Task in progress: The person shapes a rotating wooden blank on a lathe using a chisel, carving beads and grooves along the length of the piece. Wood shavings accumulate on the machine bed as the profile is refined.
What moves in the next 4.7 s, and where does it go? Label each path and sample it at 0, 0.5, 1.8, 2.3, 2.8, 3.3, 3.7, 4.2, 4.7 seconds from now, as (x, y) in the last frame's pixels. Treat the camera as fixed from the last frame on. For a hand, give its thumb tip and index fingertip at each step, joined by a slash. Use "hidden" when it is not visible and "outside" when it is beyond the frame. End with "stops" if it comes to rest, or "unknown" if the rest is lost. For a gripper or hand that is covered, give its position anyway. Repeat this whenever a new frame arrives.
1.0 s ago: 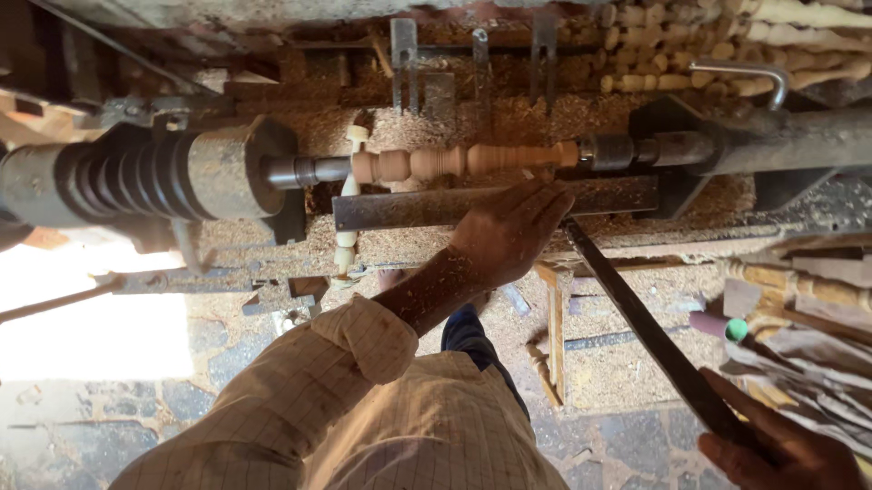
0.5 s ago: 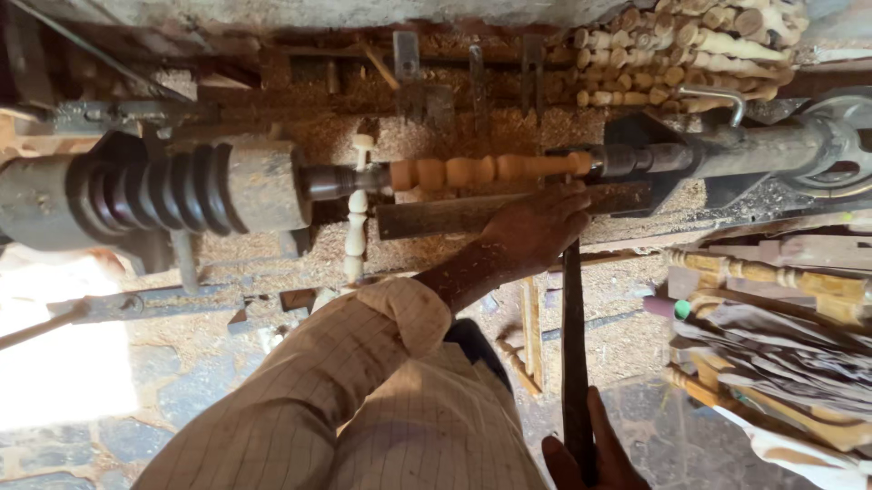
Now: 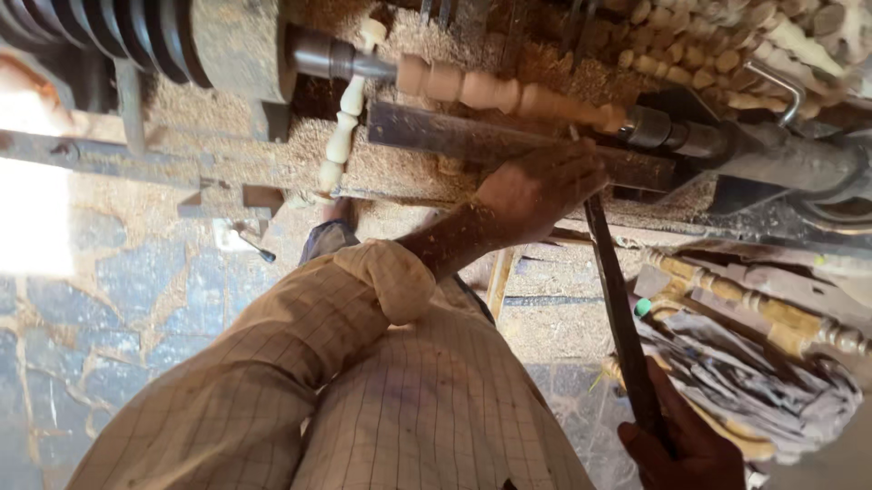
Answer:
long dark metal chisel: (614, 297) (630, 248) (624, 229) (611, 269) (550, 295) (611, 276) (624, 246) (556, 297) (530, 304)
left hand: (582, 199)/(604, 179) (570, 161)/(585, 147) (532, 150)/(547, 124) (567, 163)/(594, 155) (559, 186)/(579, 179) (573, 169)/(587, 163) (549, 164)/(570, 146) (551, 175)/(569, 172) (557, 186)/(585, 170)
right hand: (627, 435)/(654, 383) (675, 341)/(673, 293) (662, 296)/(653, 244) (624, 364)/(641, 322) (521, 403)/(557, 364) (632, 378)/(647, 331) (668, 328)/(657, 279) (550, 410)/(581, 371) (496, 414)/(534, 384)

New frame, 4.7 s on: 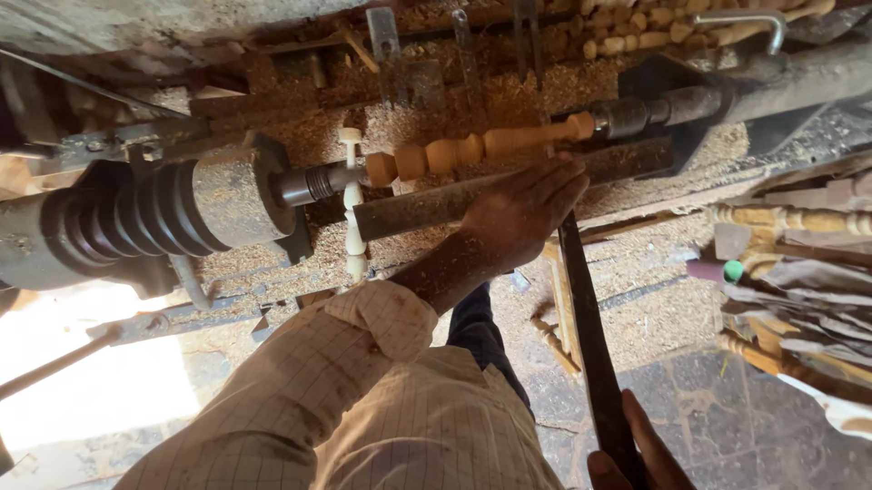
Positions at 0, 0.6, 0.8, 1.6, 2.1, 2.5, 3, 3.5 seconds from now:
long dark metal chisel: (587, 320) (574, 325) (570, 322) (600, 317) (647, 292) (665, 249) (645, 293) (620, 304)
left hand: (563, 200)/(584, 176) (575, 195)/(607, 165) (577, 196)/(605, 166) (567, 194)/(595, 171) (575, 200)/(587, 168) (572, 224)/(561, 160) (592, 247)/(595, 166) (567, 217)/(572, 189)
right hand: (601, 443)/(631, 398) (557, 444)/(600, 395) (555, 441)/(595, 395) (614, 444)/(642, 395) (716, 414)/(710, 352) (757, 335)/(723, 284) (686, 390)/(696, 334) (669, 427)/(683, 366)

